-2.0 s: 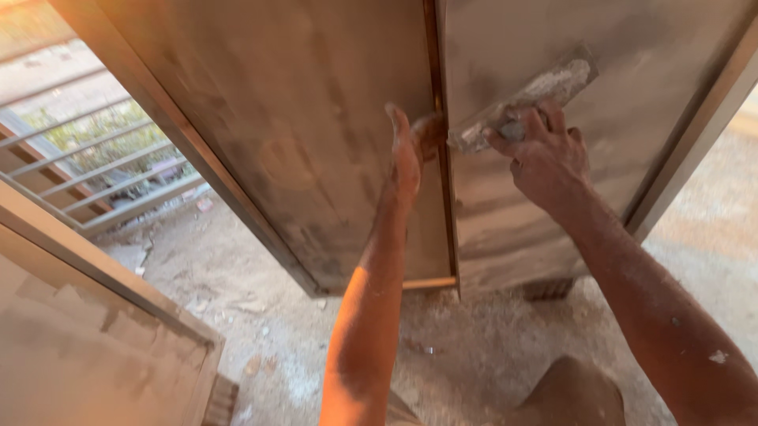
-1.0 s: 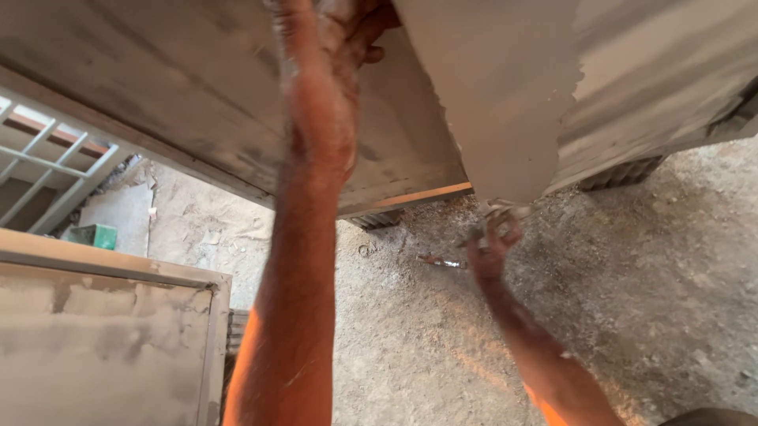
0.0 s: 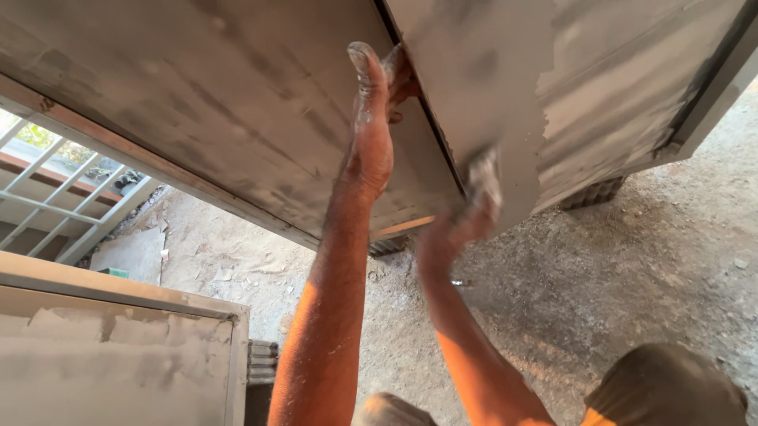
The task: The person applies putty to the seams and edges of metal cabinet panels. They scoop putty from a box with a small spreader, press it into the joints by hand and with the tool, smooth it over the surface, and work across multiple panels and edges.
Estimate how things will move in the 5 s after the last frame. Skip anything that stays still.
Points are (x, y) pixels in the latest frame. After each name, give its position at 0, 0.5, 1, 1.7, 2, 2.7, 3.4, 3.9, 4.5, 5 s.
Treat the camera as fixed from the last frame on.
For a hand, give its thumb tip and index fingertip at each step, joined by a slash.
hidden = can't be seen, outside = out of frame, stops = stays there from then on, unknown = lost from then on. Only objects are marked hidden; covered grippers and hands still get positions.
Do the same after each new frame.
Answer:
wide putty spreader: (483, 183) (590, 181) outside (521, 127) (524, 207) (483, 276) (395, 19) outside outside outside
metal cabinet door with lock cutout: (551, 89) (559, 49) outside (559, 39) (539, 113) (526, 135) outside outside outside outside
left hand: (363, 66)/(380, 43) (350, 60)/(383, 45) (347, 37)/(429, 18) (337, 57)/(424, 32) (342, 82)/(365, 59) (354, 92)/(369, 99) outside outside outside outside
right hand: (447, 215)/(478, 201) (536, 199)/(599, 163) outside (528, 173)/(488, 161) (520, 237)/(495, 226) (490, 286)/(478, 267) (470, 49)/(432, 15) outside outside outside

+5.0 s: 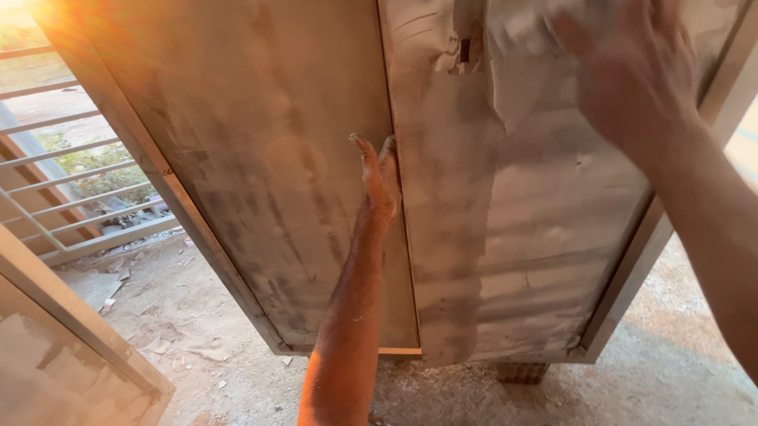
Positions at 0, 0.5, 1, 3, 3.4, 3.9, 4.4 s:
wide putty spreader: (531, 26) (556, 146) (522, 295) (497, 94) (537, 269) (503, 376) (586, 358)
metal cabinet door with lock cutout: (521, 183) (506, 223) (496, 262) (513, 206) (507, 237) (488, 276) (516, 202)
left hand: (353, 136)/(405, 127) (357, 177)/(416, 164) (351, 227)/(406, 211) (377, 208)/(410, 200) (367, 215)/(414, 199) (326, 229)/(368, 208) (364, 214)/(404, 199)
right hand: (620, 71)/(566, 48) (564, 178)/(524, 169) (512, 324)/(491, 312) (562, 104)/(521, 84) (524, 304)/(501, 286) (487, 395)/(471, 374) (589, 341)/(583, 334)

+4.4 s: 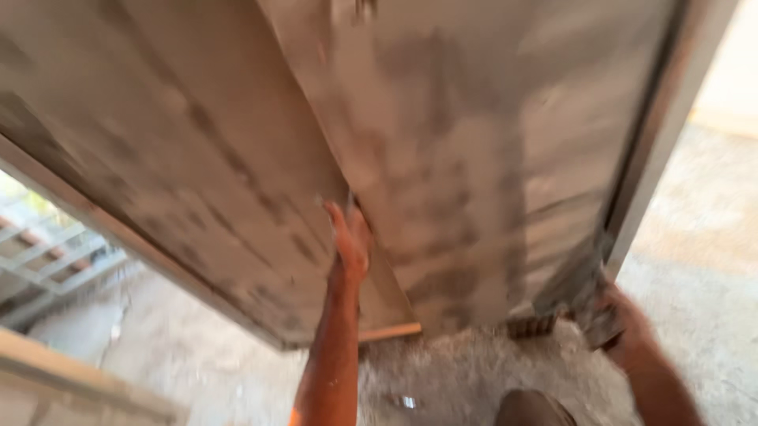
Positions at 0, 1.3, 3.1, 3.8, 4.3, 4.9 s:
wide putty spreader: (589, 302) (547, 123) (550, 68) (548, 317) (546, 304) (546, 314)
metal cabinet door with lock cutout: (486, 154) (456, 177) (467, 181) (457, 220) (449, 210) (418, 209)
left hand: (321, 203)/(366, 175) (285, 164)/(342, 132) (282, 167)/(347, 131) (237, 194)/(278, 142) (232, 182)/(314, 129) (339, 294)/(356, 267)
right hand: (588, 284)/(582, 277) (543, 95)/(563, 48) (627, 92)/(601, 69) (560, 339)/(548, 310) (550, 297)/(543, 293) (559, 313)/(551, 306)

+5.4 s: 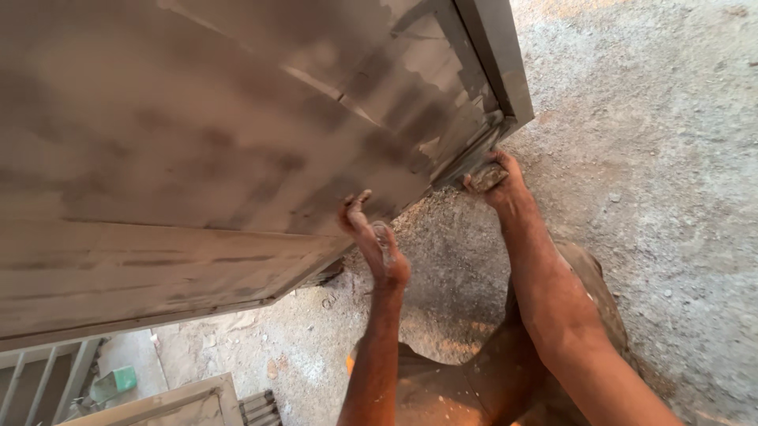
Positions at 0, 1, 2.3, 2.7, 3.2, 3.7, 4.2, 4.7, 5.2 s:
wide putty spreader: (474, 160) (475, 165) (467, 172) (463, 162) (460, 156) (476, 184) (504, 153) (404, 242) (482, 185)
metal cabinet door with lock cutout: (272, 118) (307, 125) (311, 141) (304, 140) (313, 148) (318, 150) (334, 169) (337, 177) (337, 177)
left hand: (375, 226)/(362, 193) (404, 221)/(407, 184) (378, 231)/(386, 185) (367, 238)/(375, 189) (356, 241)/(364, 191) (337, 250)/(347, 198) (295, 272)/(299, 228) (279, 292)/(284, 244) (341, 311)/(309, 274)
right hand: (484, 149)/(477, 149) (483, 161)/(478, 156) (476, 175)/(472, 161) (475, 155)/(468, 150) (480, 148)/(471, 158) (494, 186)/(489, 190) (498, 191)/(498, 167) (408, 252)/(405, 229) (516, 227)/(508, 183)

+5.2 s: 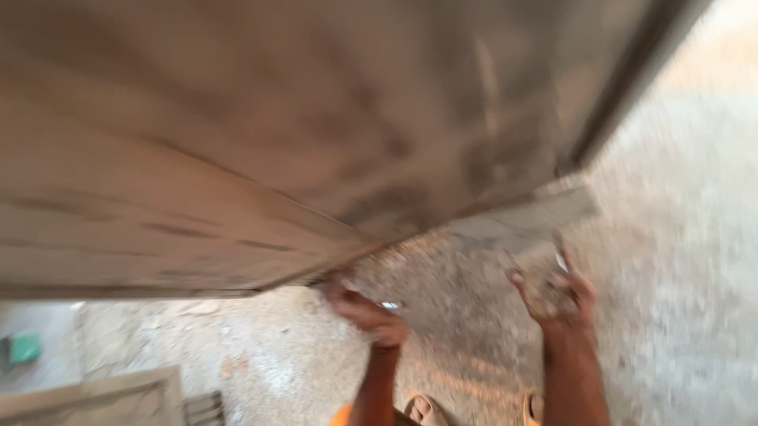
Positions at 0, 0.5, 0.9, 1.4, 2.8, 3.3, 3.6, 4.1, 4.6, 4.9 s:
wide putty spreader: (527, 225) (520, 223) (190, 211) hidden hidden (302, 80) (247, 281) outside hidden outside
metal cabinet door with lock cutout: (391, 106) (391, 106) outside outside outside outside outside outside outside outside
left hand: (372, 331)/(339, 280) outside unknown
right hand: (557, 276)/(552, 229) (630, 338)/(573, 205) outside/(217, 172) unknown

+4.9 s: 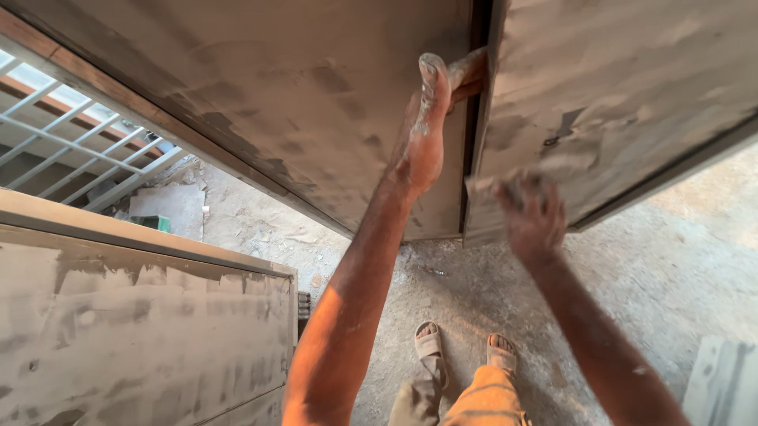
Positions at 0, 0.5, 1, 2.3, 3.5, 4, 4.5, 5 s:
wide putty spreader: (529, 174) (470, 242) (485, 217) (480, 244) hidden hidden hidden hidden
metal cabinet door with lock cutout: (598, 106) (580, 126) (594, 122) (582, 125) outside hidden outside hidden
left hand: (425, 71)/(485, 46) (413, 81)/(469, 59) (415, 68)/(437, 39) (421, 73)/(475, 47) outside outside outside outside
right hand: (503, 188)/(491, 170) (471, 261)/(468, 246) (485, 252)/(486, 216) (477, 257)/(471, 233) unknown

